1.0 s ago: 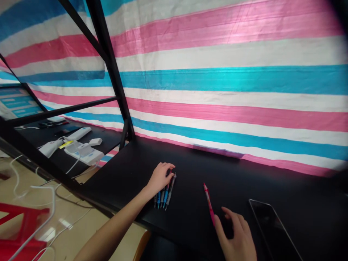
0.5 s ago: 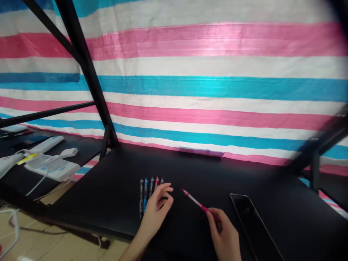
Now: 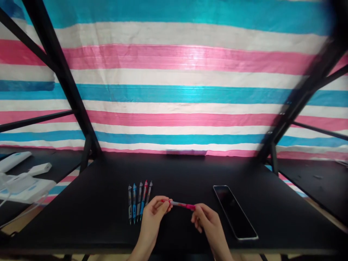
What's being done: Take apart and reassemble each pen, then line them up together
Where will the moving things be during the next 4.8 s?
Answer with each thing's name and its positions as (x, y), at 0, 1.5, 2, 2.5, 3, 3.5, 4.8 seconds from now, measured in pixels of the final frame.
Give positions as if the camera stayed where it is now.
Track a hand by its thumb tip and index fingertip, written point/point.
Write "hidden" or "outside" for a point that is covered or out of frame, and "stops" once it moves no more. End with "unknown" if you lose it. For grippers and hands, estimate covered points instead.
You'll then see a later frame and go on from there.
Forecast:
left hand: (170, 201)/(169, 201) (165, 203)/(163, 201) (162, 204)/(162, 202) (165, 207)/(166, 206) (165, 204)/(164, 203) (164, 203)/(163, 203) (159, 202)/(158, 202)
right hand: (195, 206)/(191, 213) (194, 205)/(189, 218) (193, 204)/(186, 216) (194, 201)/(189, 215) (190, 207)/(186, 205) (194, 201)/(192, 206) (207, 207)/(207, 207)

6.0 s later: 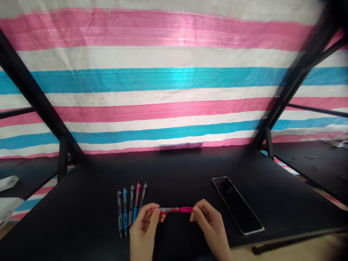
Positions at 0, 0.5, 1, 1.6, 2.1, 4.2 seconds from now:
pink gel pen: (174, 210) (173, 209) (172, 210) (171, 212) (169, 214) (147, 201)
left hand: (159, 209)/(157, 207) (157, 208)/(156, 207) (157, 209)/(155, 207) (156, 208)/(153, 206) (157, 210)/(157, 207) (156, 177)/(152, 173)
right hand: (193, 206)/(192, 217) (193, 207)/(190, 206) (189, 209)/(189, 217) (186, 213)/(192, 227) (188, 213)/(197, 235) (187, 215)/(181, 224)

